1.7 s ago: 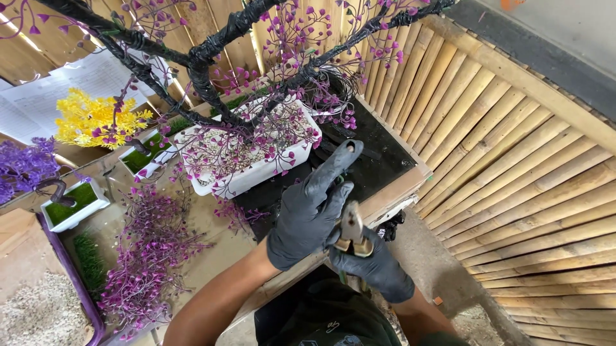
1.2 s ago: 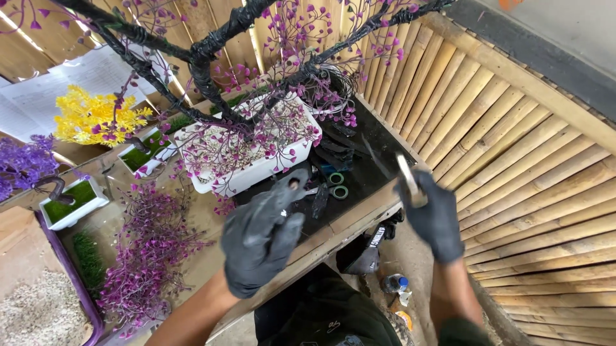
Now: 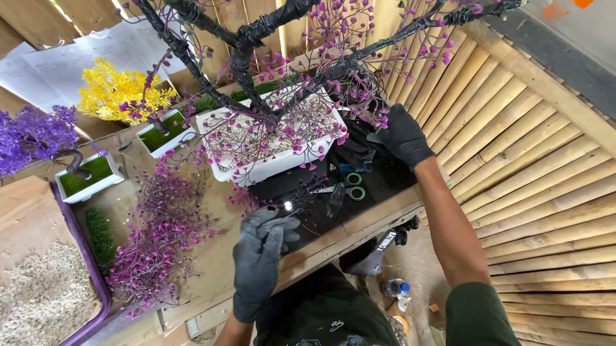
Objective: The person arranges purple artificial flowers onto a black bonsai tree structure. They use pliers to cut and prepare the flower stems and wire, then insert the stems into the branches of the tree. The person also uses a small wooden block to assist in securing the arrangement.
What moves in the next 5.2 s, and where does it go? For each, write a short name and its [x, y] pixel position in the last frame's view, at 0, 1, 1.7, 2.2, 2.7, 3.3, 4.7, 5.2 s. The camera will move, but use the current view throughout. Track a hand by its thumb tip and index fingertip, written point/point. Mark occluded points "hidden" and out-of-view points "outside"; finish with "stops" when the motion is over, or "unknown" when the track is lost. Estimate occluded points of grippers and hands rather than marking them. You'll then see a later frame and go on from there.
short piece of thin wire: [287, 217] [327, 218] [309, 216] [307, 209] [318, 226] [320, 225] [317, 226] [314, 229]
left hand: [278, 228]/[277, 216] [313, 222]/[309, 217] [303, 217]/[292, 205] [306, 214]/[296, 207] [319, 235]/[320, 224] [312, 226]/[314, 220] [315, 231]/[315, 229] [309, 240]/[299, 209]
right hand: [368, 136]/[387, 113] [348, 215]/[341, 199] [316, 222]/[318, 215] [317, 214]/[317, 213] [319, 224]/[318, 217] [320, 227]/[320, 226] [320, 230]/[315, 226] [315, 224]/[315, 221]

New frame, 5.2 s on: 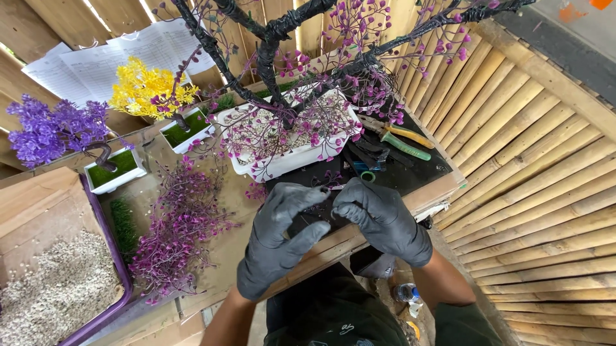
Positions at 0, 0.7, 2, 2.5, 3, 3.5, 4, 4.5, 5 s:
short piece of thin wire: [333, 212] [330, 227] [338, 222] hidden hidden hidden [336, 227] stops
left hand: [328, 223]/[320, 191] [328, 238]/[326, 209] [335, 244]/[335, 217] [339, 231]/[332, 224] [344, 228]/[335, 221] [341, 234]/[335, 211] [337, 235]/[328, 207] [344, 244]/[339, 211] [343, 243]/[338, 214]
right hand: [334, 208]/[334, 205] [330, 224]/[331, 213] [355, 251]/[342, 226] [349, 250]/[340, 229] [352, 229]/[343, 223] [344, 219]/[344, 225] [344, 226]/[346, 232] [343, 235]/[342, 246] [342, 236]/[337, 242]

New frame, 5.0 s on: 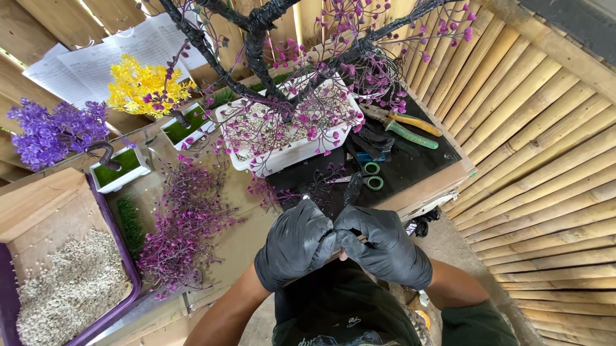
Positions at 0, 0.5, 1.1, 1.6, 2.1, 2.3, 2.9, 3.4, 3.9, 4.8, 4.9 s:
left hand: [342, 241]/[335, 211] [338, 247]/[332, 209] [326, 179]/[315, 141] [361, 65]/[355, 17] [366, 51]/[360, 3] [369, 44]/outside [368, 53]/[366, 10] [375, 57]/[369, 11] [369, 53]/[362, 16] stops
right hand: [338, 235]/[333, 241] [345, 235]/[343, 225] [407, 80]/[405, 84] [385, 37]/[400, 40] [377, 33]/[393, 44] [374, 29]/[394, 43] [375, 41]/[389, 49] [381, 39]/[391, 47] [381, 26]/[388, 38] [380, 27]/[385, 34] [381, 31]/[389, 38]

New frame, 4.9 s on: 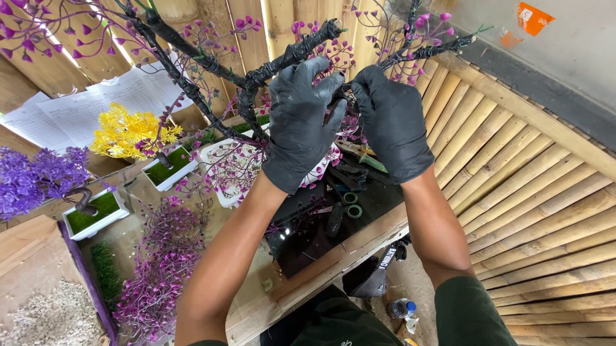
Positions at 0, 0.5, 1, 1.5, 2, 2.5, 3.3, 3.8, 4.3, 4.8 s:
left hand: [343, 101]/[336, 77] [344, 102]/[336, 82] [341, 100]/[333, 86] [343, 92]/[333, 76] [344, 87]/[332, 72] [344, 91]/[334, 74] [341, 80]/[328, 82] [339, 102]/[330, 78] [338, 112]/[333, 92] [343, 113]/[335, 90]
right hand: [352, 85]/[359, 89] [358, 91]/[355, 85] [355, 97]/[359, 85] [358, 96]/[357, 86] [359, 99]/[358, 88] [363, 99]/[360, 94] [362, 116]/[362, 94] [366, 106]/[363, 88] [349, 99]/[347, 77] [348, 90]/[345, 71]

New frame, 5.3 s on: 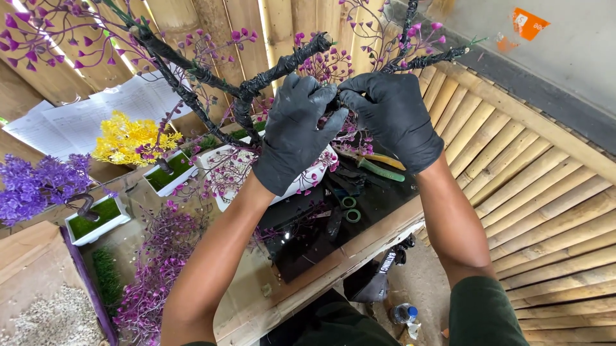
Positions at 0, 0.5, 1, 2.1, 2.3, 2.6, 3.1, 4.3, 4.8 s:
left hand: [341, 117]/[333, 91] [343, 109]/[335, 92] [342, 103]/[336, 85] [326, 97]/[327, 84] [327, 92]/[329, 82] [329, 88]/[330, 84] [333, 87]/[332, 87] [331, 98]/[319, 80] [331, 98]/[320, 83]
right hand: [347, 86]/[342, 82] [340, 92]/[348, 105] [347, 97]/[344, 100] [344, 88]/[341, 102] [350, 99]/[341, 98] [339, 88]/[338, 100] [345, 90]/[336, 101] [348, 86]/[342, 80] [338, 93]/[324, 78]

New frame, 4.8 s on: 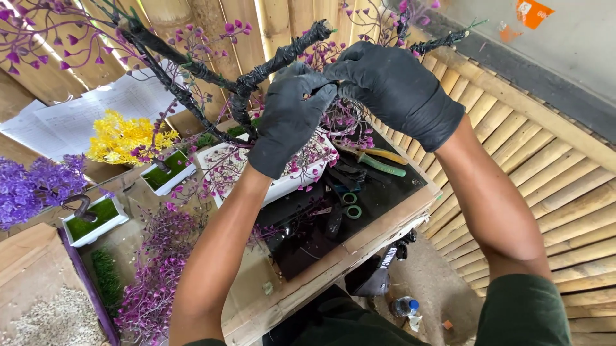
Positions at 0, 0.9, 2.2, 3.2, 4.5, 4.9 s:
left hand: [330, 93]/[319, 77] [334, 92]/[331, 82] [334, 95]/[333, 82] [335, 89]/[336, 80] [304, 199]/[304, 183] [247, 274]/[245, 257]
right hand: [338, 88]/[323, 72] [338, 87]/[334, 78] [356, 82]/[350, 82] [412, 163]/[408, 164] [332, 213]/[334, 212] [297, 228]/[289, 222]

